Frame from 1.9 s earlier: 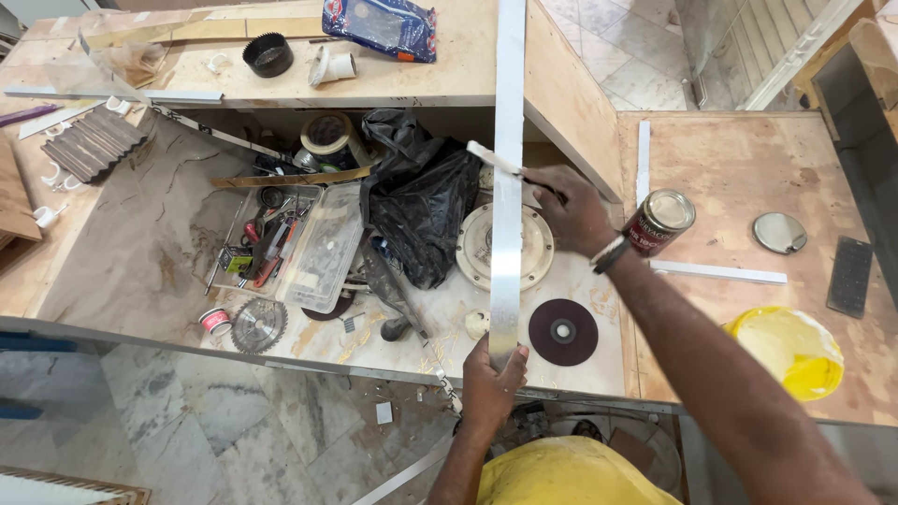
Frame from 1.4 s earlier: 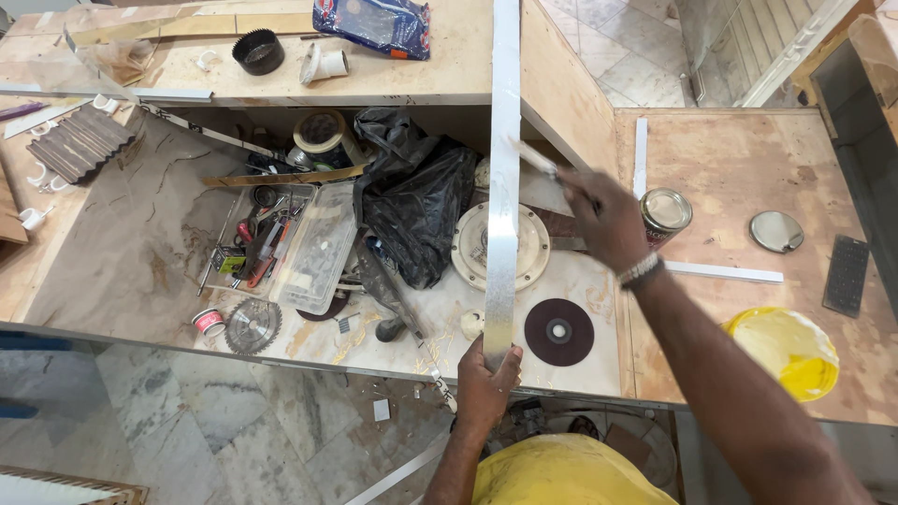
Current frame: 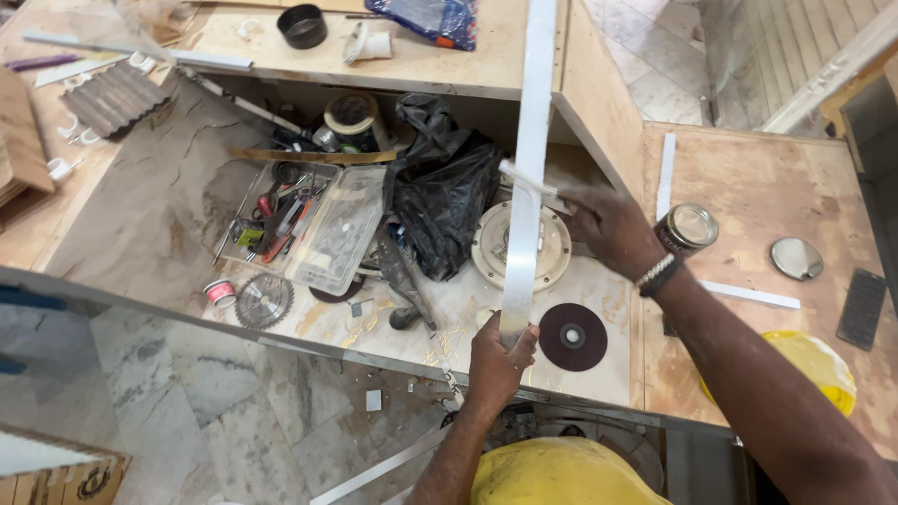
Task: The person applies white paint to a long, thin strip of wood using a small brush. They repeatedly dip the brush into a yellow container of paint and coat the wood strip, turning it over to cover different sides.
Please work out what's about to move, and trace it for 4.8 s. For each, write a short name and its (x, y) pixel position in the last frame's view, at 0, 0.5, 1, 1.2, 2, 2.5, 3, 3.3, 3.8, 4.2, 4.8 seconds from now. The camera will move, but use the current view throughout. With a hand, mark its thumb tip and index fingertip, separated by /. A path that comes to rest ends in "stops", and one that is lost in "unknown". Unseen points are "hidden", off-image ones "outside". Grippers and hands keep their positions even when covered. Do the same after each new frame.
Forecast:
long thin laminate strip: (529, 168) (529, 166) (532, 162) (530, 188) (548, 148) (532, 160) (532, 169) (534, 168) (535, 165) (529, 166) (543, 164)
small flat white applicator: (544, 188) (563, 304) (566, 202) (534, 237) (582, 281) (577, 242) (569, 193) (601, 196) (539, 211) (569, 306) (539, 236)
left hand: (537, 328)/(530, 325) (531, 323)/(524, 319) (542, 317)/(535, 306) (541, 316)/(531, 305) (557, 318)/(531, 276) (521, 349)/(511, 342) (522, 349)/(513, 339) (521, 347)/(512, 341) (525, 346)/(515, 342) (522, 337)/(513, 331) (541, 326)/(531, 325)
right hand: (571, 207)/(563, 193) (570, 318)/(568, 300) (584, 219)/(579, 206) (561, 253)/(559, 240) (552, 293)/(553, 284) (568, 237)/(549, 237) (577, 214)/(581, 192) (620, 222)/(616, 210) (562, 226)/(555, 211) (578, 318)/(579, 306) (562, 248)/(555, 231)

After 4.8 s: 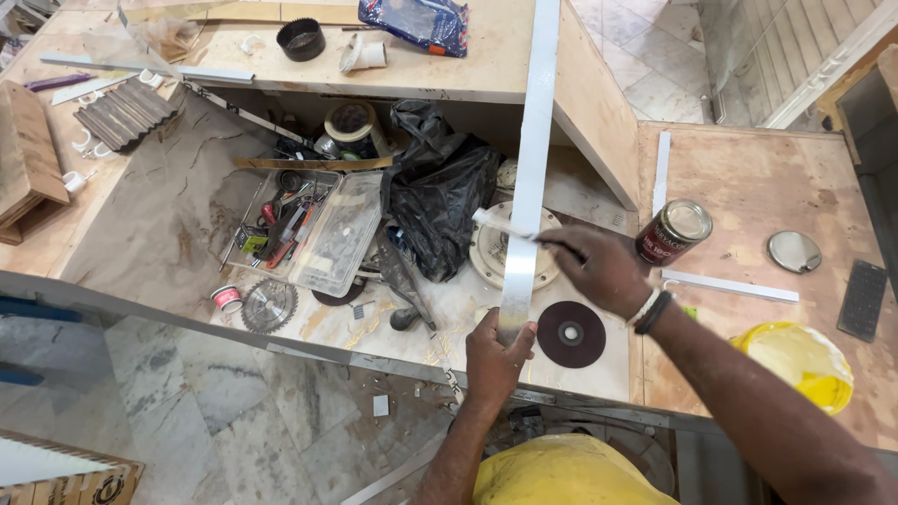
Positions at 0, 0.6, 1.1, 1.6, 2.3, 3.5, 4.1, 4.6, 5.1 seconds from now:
long thin laminate strip: (532, 166) (525, 154) (530, 148) (533, 134) (521, 156) (520, 158) (523, 152) (513, 168) (516, 150)
small flat white applicator: (530, 236) (591, 266) (510, 233) (553, 282) (520, 193) (580, 292) (503, 241) (684, 308) outside
left hand: (534, 324)/(525, 324) (525, 303)/(516, 299) (534, 281)/(520, 278) (539, 284)/(515, 263) (526, 314)/(516, 307) (522, 327)/(512, 321) (527, 323)/(516, 318) (526, 326)/(513, 320) (534, 330)/(522, 326)
right hand: (553, 246)/(545, 231) (594, 284)/(593, 265) (541, 248)/(532, 232) (563, 307)/(559, 283) (537, 221)/(534, 206) (588, 300)/(583, 281) (532, 260)/(521, 242) (699, 340)/(698, 319) (835, 378)/(826, 378)

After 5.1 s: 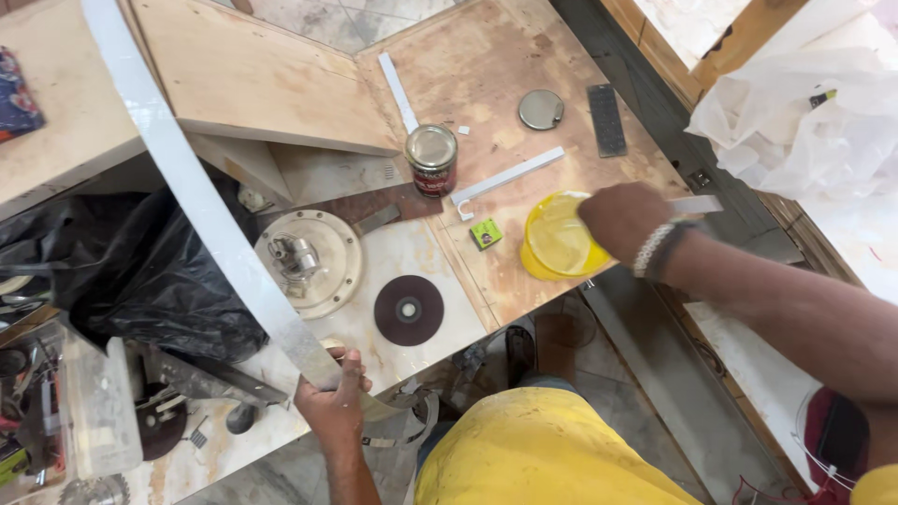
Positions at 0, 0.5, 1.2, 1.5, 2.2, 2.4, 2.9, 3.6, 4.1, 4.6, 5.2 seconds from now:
long thin laminate strip: (196, 196) (206, 202) (196, 186) (192, 181) (234, 215) (234, 214) (240, 223) (230, 213) (221, 210) (226, 211) (199, 198)
small flat white applicator: (659, 209) (618, 205) (653, 252) (629, 250) (553, 249) (378, 235) (329, 280) (346, 247) (273, 293) (353, 310) (321, 324)
left hand: (352, 352)/(343, 353) (359, 351)/(349, 354) (358, 349)/(348, 350) (359, 348)/(350, 349) (370, 346)/(357, 345) (363, 345)/(360, 344) (354, 348)/(352, 346) (348, 346)/(345, 344) (346, 347)/(343, 344) (351, 342)/(313, 326) (370, 394)/(341, 382)
right hand: (600, 219)/(598, 221) (572, 239)/(576, 243) (652, 270)/(649, 243) (644, 267)/(633, 255) (554, 245)/(532, 242) (405, 253)/(390, 247) (356, 289)/(329, 273) (362, 249)/(353, 247) (306, 291)/(291, 280) (376, 321)/(361, 307) (346, 319)/(332, 304)

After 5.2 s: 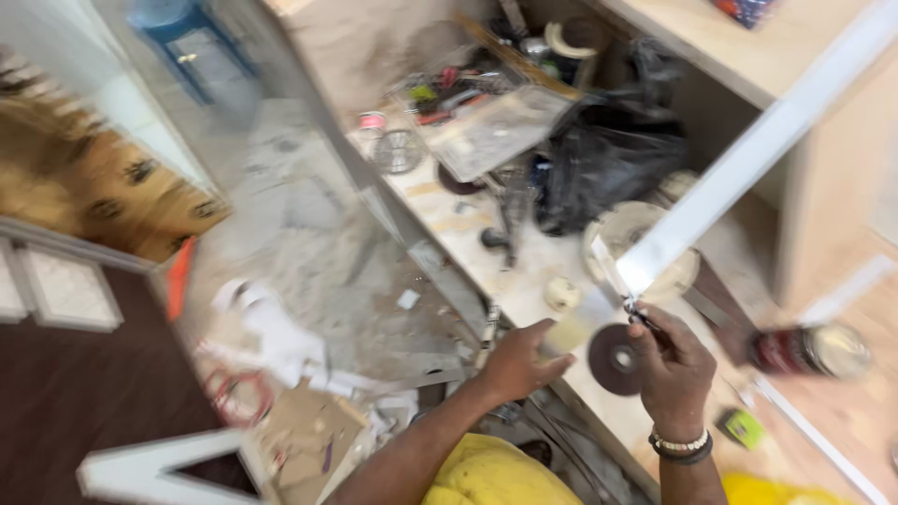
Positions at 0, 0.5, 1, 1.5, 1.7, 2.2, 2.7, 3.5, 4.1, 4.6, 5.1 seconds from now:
long thin laminate strip: (737, 175) (695, 204) (714, 195) (694, 212) (700, 210) (703, 217) (743, 191) (700, 231) (632, 267) (644, 299) (656, 269)
small flat white applicator: (629, 302) (658, 278) (629, 375) (601, 316) (635, 306) (594, 352) (607, 357) (664, 340) (598, 399) (601, 361) outside
left hand: (574, 362)/(565, 328) (571, 367)/(564, 343) (579, 362)/(571, 347) (582, 364)/(574, 348) (580, 362)/(575, 342) (591, 371)/(568, 330) (587, 396)/(571, 362) (547, 419)/(549, 403) (534, 403)/(532, 379) (559, 425)/(554, 390) (549, 414)/(545, 418)
right hand: (644, 324)/(654, 308) (670, 301)/(673, 287) (636, 387)/(643, 374) (621, 338)/(624, 320) (631, 338)/(641, 324) (597, 376)/(602, 359) (611, 381)/(619, 367) (663, 358)/(669, 341) (593, 403)/(603, 395) (607, 385)/(617, 375) outside

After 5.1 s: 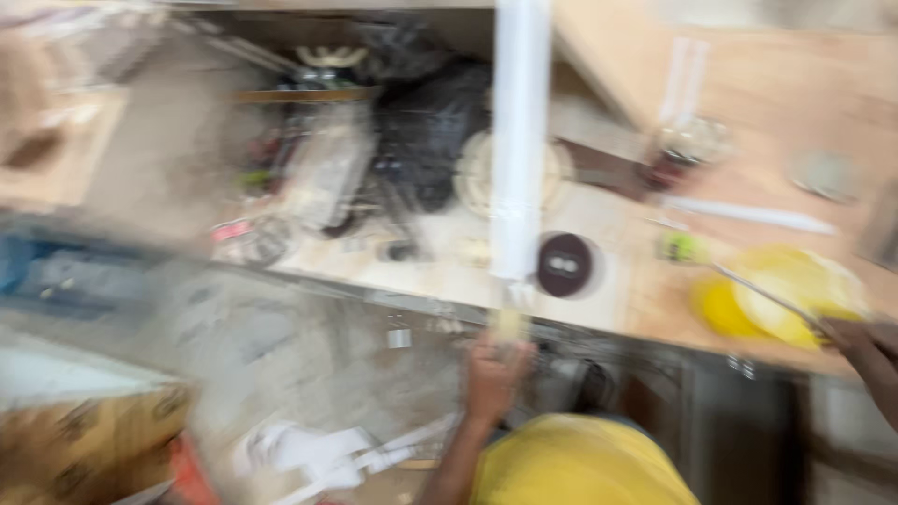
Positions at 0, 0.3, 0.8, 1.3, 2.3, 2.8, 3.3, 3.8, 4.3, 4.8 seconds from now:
long thin laminate strip: (519, 168) (510, 149) (507, 151) (508, 148) (520, 157) (522, 173) (522, 173) (520, 171) stops
small flat white applicator: (786, 304) outside (859, 297) (887, 280) (687, 303) (581, 302) (600, 340) (541, 280) (576, 337) (512, 327)
left hand: (527, 341)/(529, 345) (534, 345)/(527, 340) (538, 346)/(531, 342) (543, 345)/(534, 341) (543, 339)/(534, 329) (539, 344)/(530, 331) (538, 342)/(528, 328) (539, 342)/(531, 327) (527, 339)/(518, 324) (530, 339)/(524, 329)
right hand: (802, 313)/(792, 299) outside (783, 301)/(789, 307) (790, 300)/(778, 296) (703, 335)/(691, 304) (597, 325)/(587, 296) (604, 333)/(607, 346) (570, 299)/(561, 280) (587, 353)/(583, 332) (541, 336)/(530, 314)

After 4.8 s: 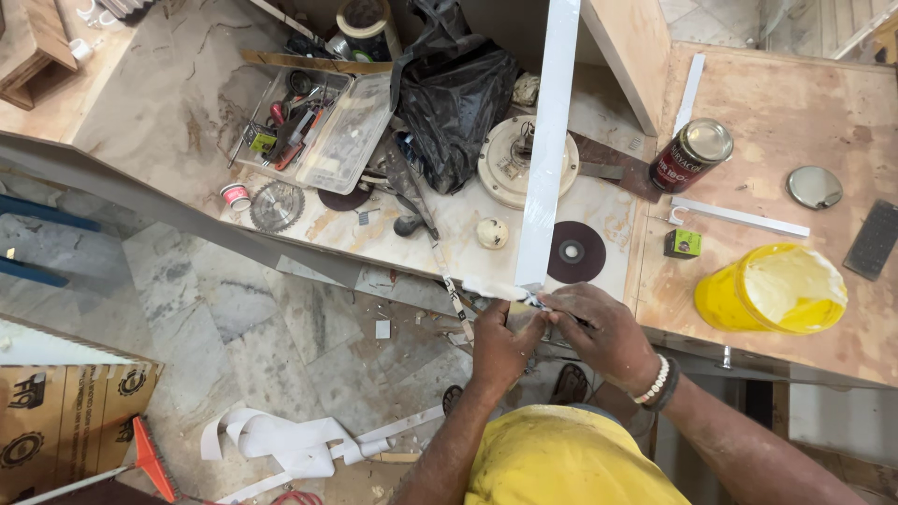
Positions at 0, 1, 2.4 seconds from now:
small flat white applicator: (530, 299) (552, 249) (850, 295)
left hand: (544, 314)/(538, 306) (546, 312)/(538, 305) (567, 322)/(553, 311)
right hand: (558, 309)/(550, 287) (567, 282)/(559, 261) (779, 307)/(783, 312)

